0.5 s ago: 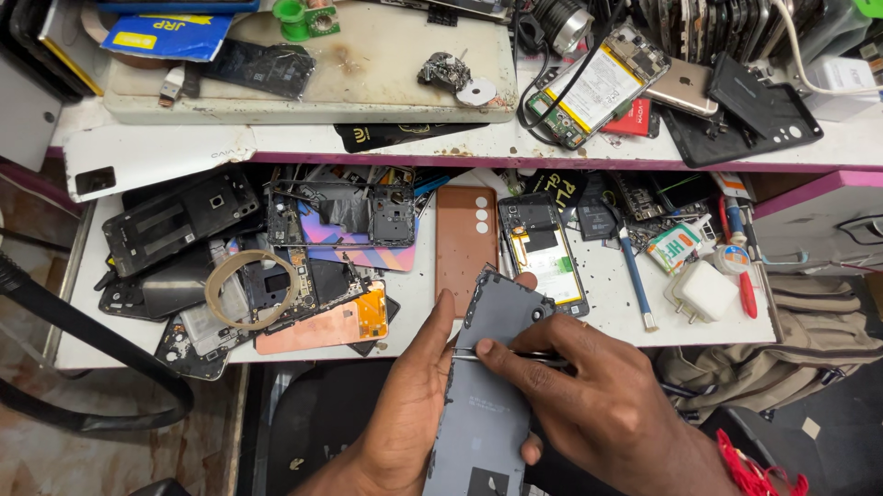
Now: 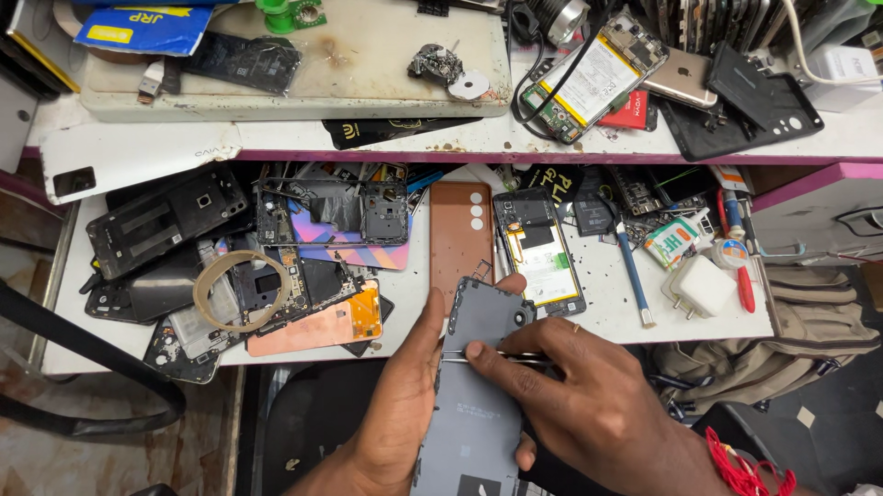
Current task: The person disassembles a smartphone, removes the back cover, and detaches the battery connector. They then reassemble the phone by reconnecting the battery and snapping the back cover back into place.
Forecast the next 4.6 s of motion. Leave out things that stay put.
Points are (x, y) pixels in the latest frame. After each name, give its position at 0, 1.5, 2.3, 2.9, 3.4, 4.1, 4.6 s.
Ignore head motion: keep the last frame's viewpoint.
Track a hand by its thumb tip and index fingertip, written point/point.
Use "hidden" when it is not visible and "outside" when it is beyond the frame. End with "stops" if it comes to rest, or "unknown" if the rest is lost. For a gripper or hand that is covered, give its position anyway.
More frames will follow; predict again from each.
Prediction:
grey phone back cover: (473, 400) (471, 398) (475, 402) (471, 390) (473, 379) stops
thin metal tweezers: (513, 360) (510, 358) (512, 373) (488, 354) stops
left hand: (426, 288)/(521, 287) (384, 277)/(518, 298) (381, 284)/(520, 312) (385, 280)/(494, 315) (394, 288)/(464, 318) (397, 284)/(508, 325) (396, 273)/(513, 317)
right hand: (515, 388)/(474, 344) (509, 385)/(471, 348) (503, 397)/(470, 362) (512, 386)/(492, 345) (496, 381)/(499, 350) (506, 371)/(499, 340) (499, 373)/(495, 349)

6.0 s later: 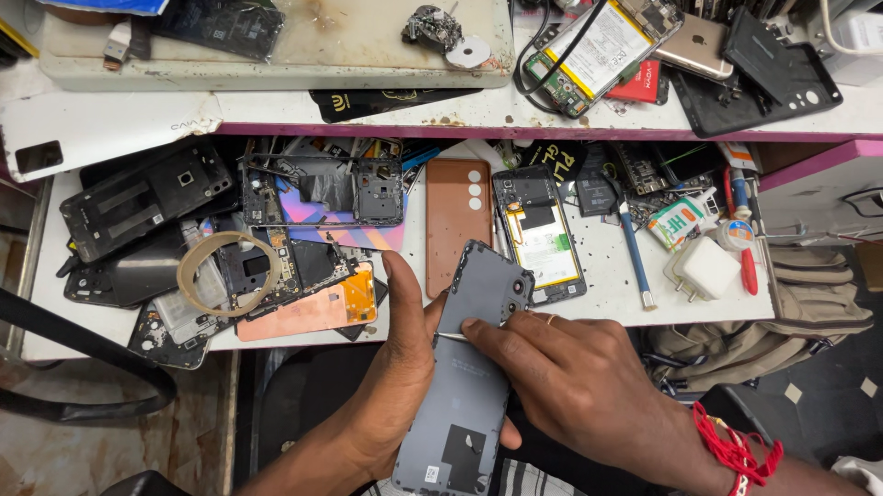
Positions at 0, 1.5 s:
left hand: (379, 263)/(512, 318) (379, 260)/(504, 298)

